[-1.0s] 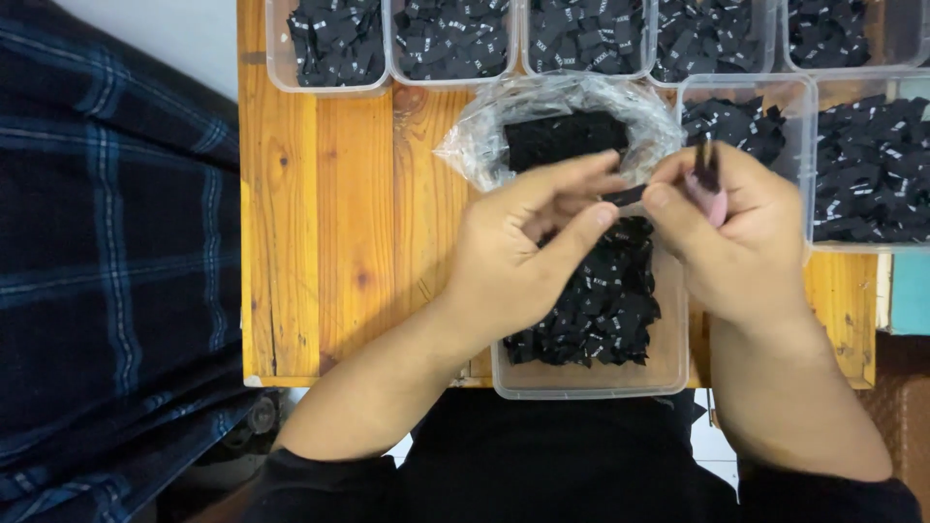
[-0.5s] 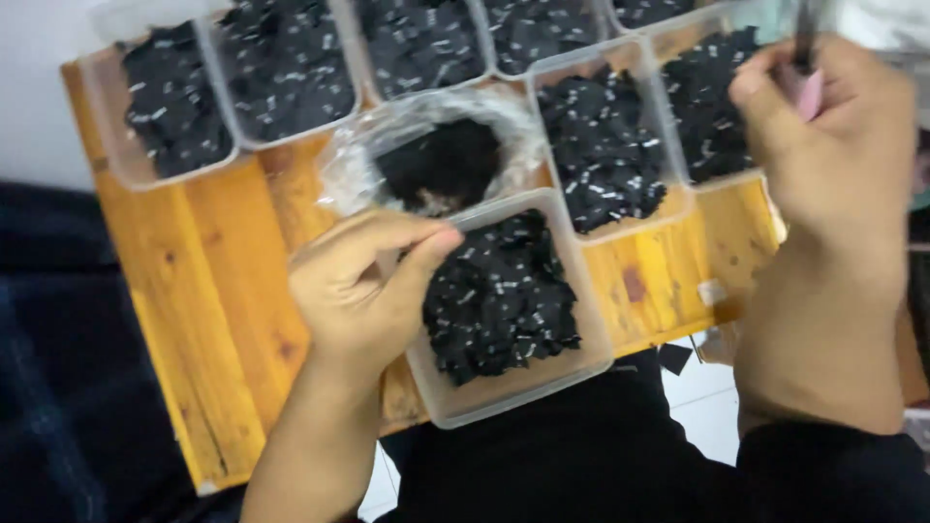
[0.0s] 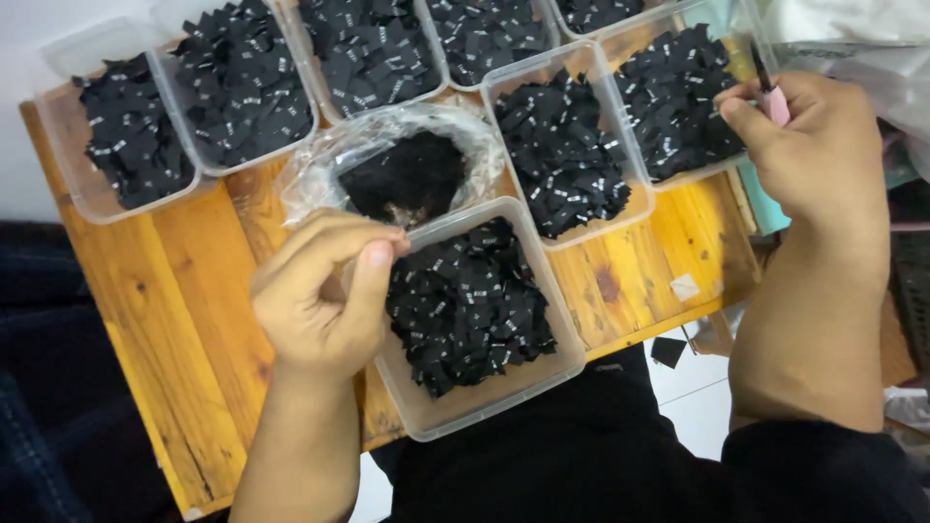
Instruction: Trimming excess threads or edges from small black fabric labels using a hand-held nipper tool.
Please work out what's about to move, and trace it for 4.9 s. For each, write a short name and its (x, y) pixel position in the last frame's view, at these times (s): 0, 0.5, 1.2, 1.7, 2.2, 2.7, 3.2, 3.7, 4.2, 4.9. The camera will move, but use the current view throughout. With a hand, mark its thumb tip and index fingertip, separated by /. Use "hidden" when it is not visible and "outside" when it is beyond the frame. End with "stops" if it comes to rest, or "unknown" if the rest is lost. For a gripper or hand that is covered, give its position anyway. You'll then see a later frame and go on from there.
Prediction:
pink-handled thread nipper: (772, 96) (666, 172) (478, 293) (500, 212) (488, 177) (487, 171) (460, 205) (468, 232) stops
small black fabric label: hidden hidden hidden (423, 257) (417, 226) (414, 221) (374, 226) (377, 243) (386, 252) (386, 251)
left hand: (383, 236)/(397, 241) (339, 233)/(352, 227) (282, 226)/(296, 220) (404, 281)/(389, 259) (399, 248)/(391, 232) (405, 239)/(394, 210) (370, 236)/(373, 224) (369, 249)/(379, 242) (379, 257)/(390, 253) (380, 257)/(391, 253)
right hand: (732, 105)/(729, 105) (613, 170)/(601, 171) (488, 296)/(513, 291) (448, 253)/(450, 249) (439, 220)/(434, 209) (434, 212)/(435, 208) (460, 215)/(437, 206) (454, 244)/(447, 232) (453, 259)/(455, 238) (451, 252)/(454, 240)

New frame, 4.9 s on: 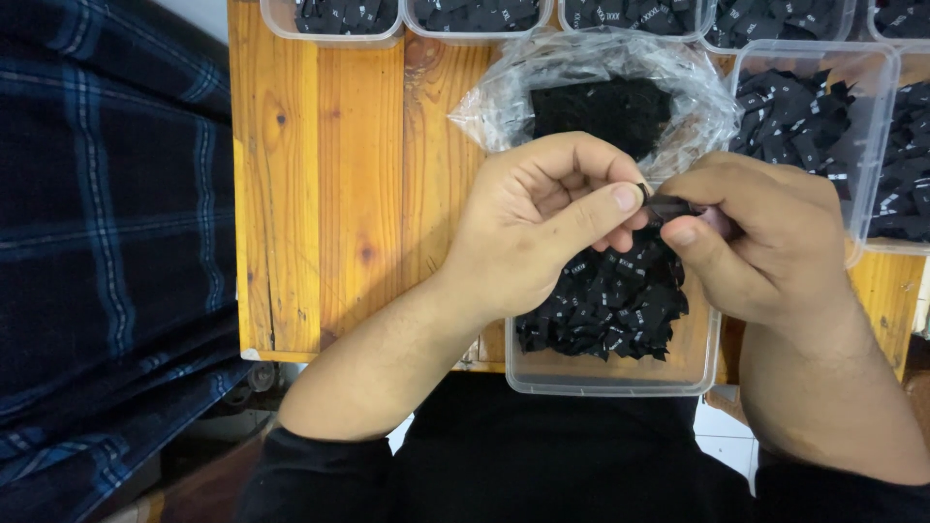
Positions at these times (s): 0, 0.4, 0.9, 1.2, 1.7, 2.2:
small black fabric label: (641, 192) (641, 188) (635, 171) (638, 176) stops
left hand: (634, 195)/(642, 196) (633, 191)/(642, 191) (623, 180)/(632, 167) (629, 182)/(632, 174) (637, 186)/(639, 177) (639, 186)/(639, 178)
right hand: (671, 220)/(661, 207) (671, 215)/(666, 206) (676, 211)/(649, 187) stops

